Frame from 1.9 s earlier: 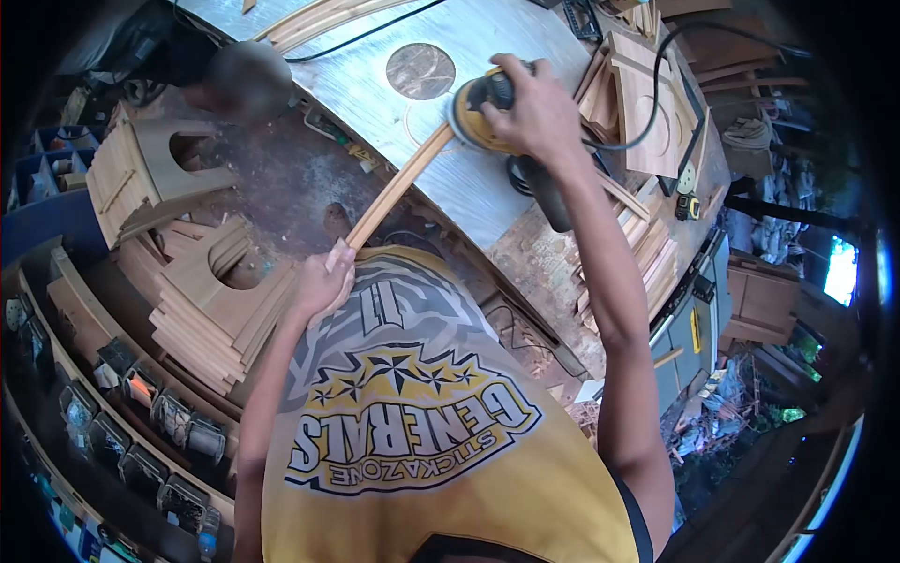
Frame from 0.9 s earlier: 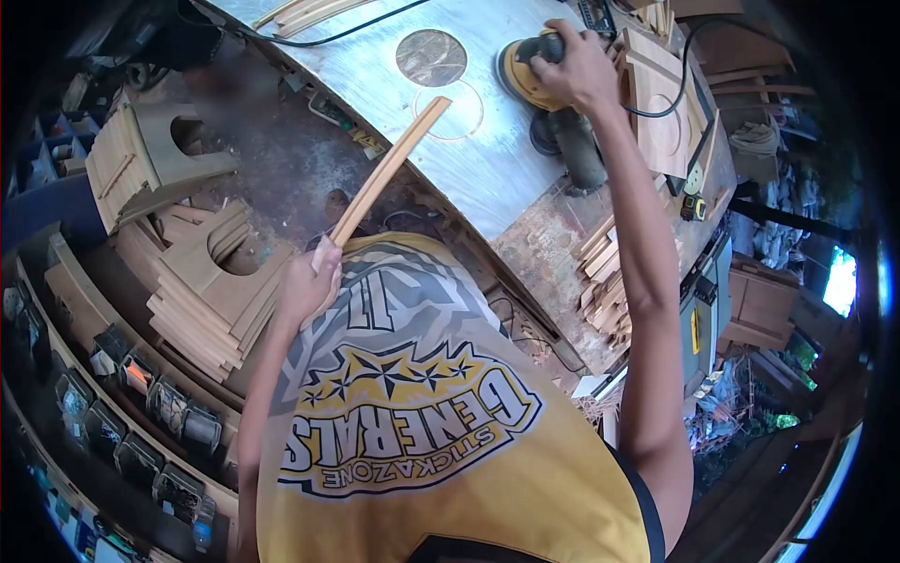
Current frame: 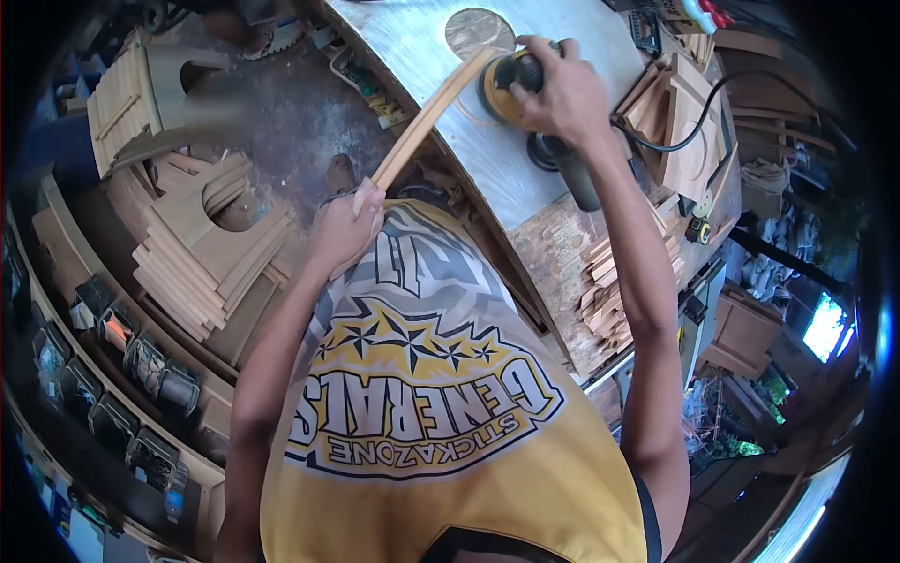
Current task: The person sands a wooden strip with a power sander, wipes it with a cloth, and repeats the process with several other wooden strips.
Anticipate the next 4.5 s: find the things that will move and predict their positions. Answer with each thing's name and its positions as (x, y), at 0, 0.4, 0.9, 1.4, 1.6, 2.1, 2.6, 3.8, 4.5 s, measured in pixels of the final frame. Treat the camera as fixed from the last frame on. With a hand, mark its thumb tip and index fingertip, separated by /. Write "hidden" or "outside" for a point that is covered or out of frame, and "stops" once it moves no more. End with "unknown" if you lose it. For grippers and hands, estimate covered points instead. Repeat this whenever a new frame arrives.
yellow and black orbital sander: (515, 86) (531, 122) (555, 111) (557, 117) (588, 129) (458, 143) (467, 127) (564, 69) (584, 94)
curved grooved wooden strip: (415, 134) (401, 49) (496, 10) (491, 53) (448, 134) (426, 171) (437, 169) (305, 37) (426, 161)
small brownish cloth: (367, 197) (344, 198) (366, 203) (381, 161) (376, 192) (401, 190) (410, 186) (265, 215) (351, 218)
left hand: (381, 189)/(371, 209) (357, 175)/(352, 182) (398, 186)/(376, 185) (402, 150)/(385, 169) (391, 182)/(377, 202) (411, 186)/(394, 198) (425, 185)/(399, 194) (290, 187)/(273, 198) (366, 209)/(352, 225)
right hand: (518, 82)/(519, 39) (529, 127)/(550, 88) (554, 107)/(579, 76) (559, 114)/(584, 81) (593, 126)/(618, 92) (465, 154)/(465, 107) (473, 136)/(473, 93) (569, 65)/(585, 30) (593, 84)/(620, 51)

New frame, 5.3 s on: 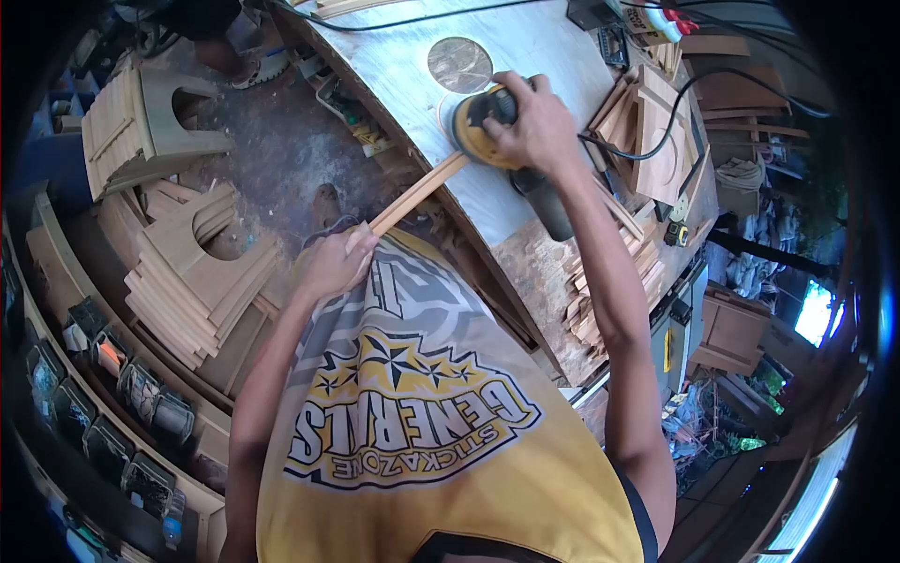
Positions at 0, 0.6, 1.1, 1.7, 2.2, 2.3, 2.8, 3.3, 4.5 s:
yellow and black orbital sander: (488, 124) (552, 100) (477, 125) (403, 201) (506, 117) (501, 116) (493, 123) (533, 82) (547, 107)
curved grooved wooden strip: (413, 196) (403, 175) (412, 182) (452, 145) (427, 182) (426, 182) (423, 179) (339, 116) (431, 150)
small brownish cloth: (360, 238) (341, 242) (368, 228) (364, 229) (369, 236) (371, 235) (369, 233) (269, 271) (369, 213)
left hand: (373, 237)/(361, 244) (354, 235)/(340, 247) (379, 218)/(369, 235) (366, 209)/(364, 238) (383, 234)/(366, 246) (384, 233)/(367, 245) (386, 227)/(367, 244) (293, 253)/(273, 254) (382, 202)/(369, 220)
right hand: (490, 115)/(494, 75) (560, 94)/(577, 59) (482, 129)/(483, 89) (408, 223)/(392, 185) (512, 99)/(523, 64) (509, 102)/(519, 67) (497, 118)/(504, 81) (541, 73)/(559, 42) (548, 103)/(566, 71)

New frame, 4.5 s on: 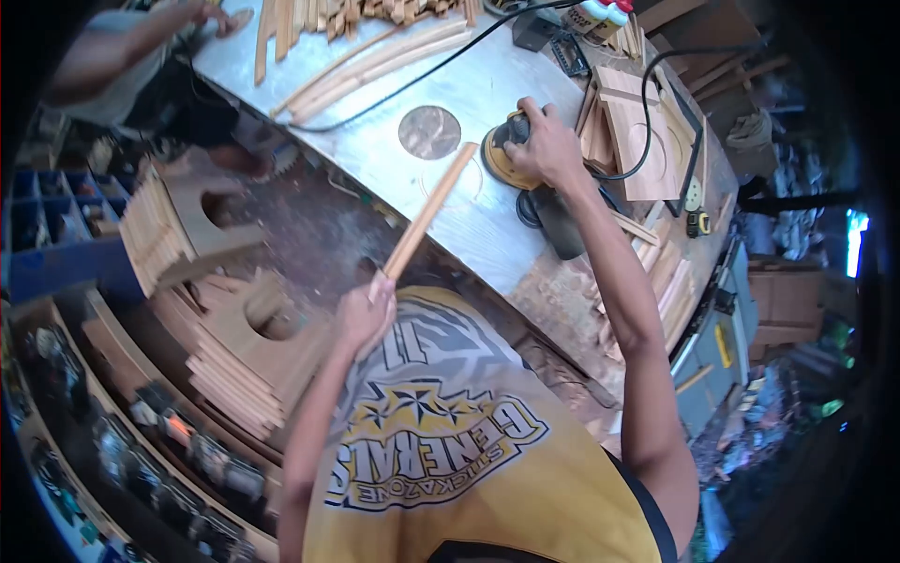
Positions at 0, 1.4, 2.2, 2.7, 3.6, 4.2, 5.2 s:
yellow and black orbital sander: (512, 149) (473, 150) (501, 125) (504, 139) (501, 134) (501, 132) (487, 142)
curved grooved wooden strip: (422, 221) (416, 219) (372, 123) (456, 144) (410, 127) (328, 94) (255, 147)
small brownish cloth: (381, 289) (383, 291) (310, 318) (333, 317) (338, 317) (350, 400) (313, 453)
left hand: (389, 278)/(384, 294) (392, 280)/(385, 296) (321, 295)/(310, 301) (356, 299)/(328, 294) (361, 300)/(337, 298) (339, 377)/(364, 376) (149, 442)/(358, 457)
right hand: (510, 145)/(518, 107) (478, 150)/(475, 112) (502, 121)/(509, 86) (505, 125)/(514, 91) (501, 126)/(512, 93) (502, 124)/(512, 90) (484, 137)/(495, 100)

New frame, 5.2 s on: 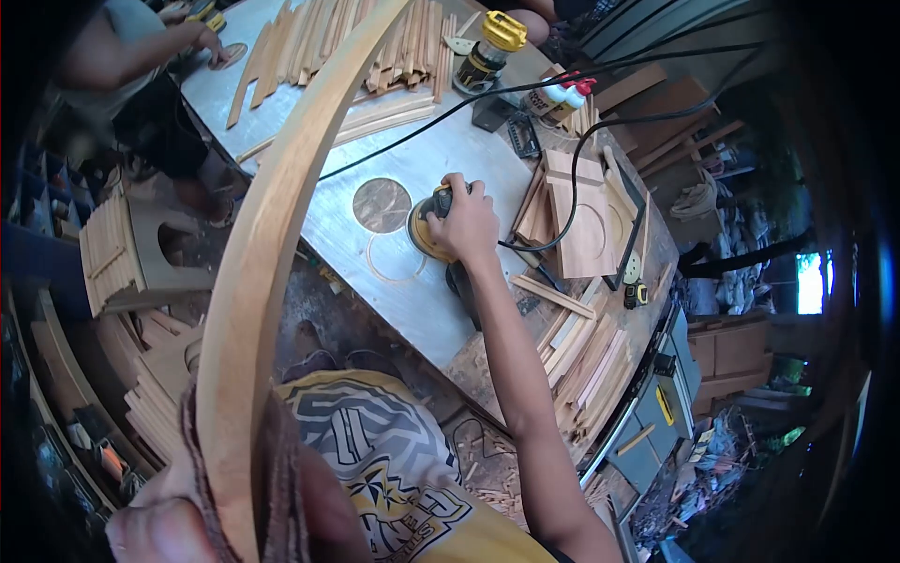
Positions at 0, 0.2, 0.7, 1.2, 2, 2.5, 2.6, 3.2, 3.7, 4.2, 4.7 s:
yellow and black orbital sander: (435, 220) (430, 222) (450, 243) (457, 251) (469, 264) (480, 263) (480, 263) (488, 266) (504, 301) stops
curved grooved wooden strip: (267, 232) (267, 272) (380, 246) (467, 206) (425, 252) (470, 240) (470, 240) (440, 237) (511, 274) (506, 354) (447, 371)
small brownish cloth: (281, 472) (283, 450) (390, 447) (541, 425) (361, 375) (373, 233) (414, 206) (455, 181) (502, 176) (497, 228) (414, 345)
left hand: (141, 446)/(315, 481) (193, 428)/(404, 467) (167, 330)/(461, 388) (362, 353)/(545, 252) (370, 332)/(358, 324) (383, 247)/(371, 217) (412, 219)/(412, 188) (442, 221)/(451, 228) (491, 245)/(493, 238) (492, 314)/(549, 292) (416, 354)/(453, 301)
right hand: (432, 215)/(447, 180) (429, 214)/(442, 182) (427, 213)/(441, 181) (428, 215)/(444, 185) (471, 256)/(492, 227) (474, 277)/(494, 247) (476, 275)/(497, 247) (479, 264)/(514, 247) (488, 310)/(511, 282) (510, 380)/(508, 363) (488, 392)/(475, 378)

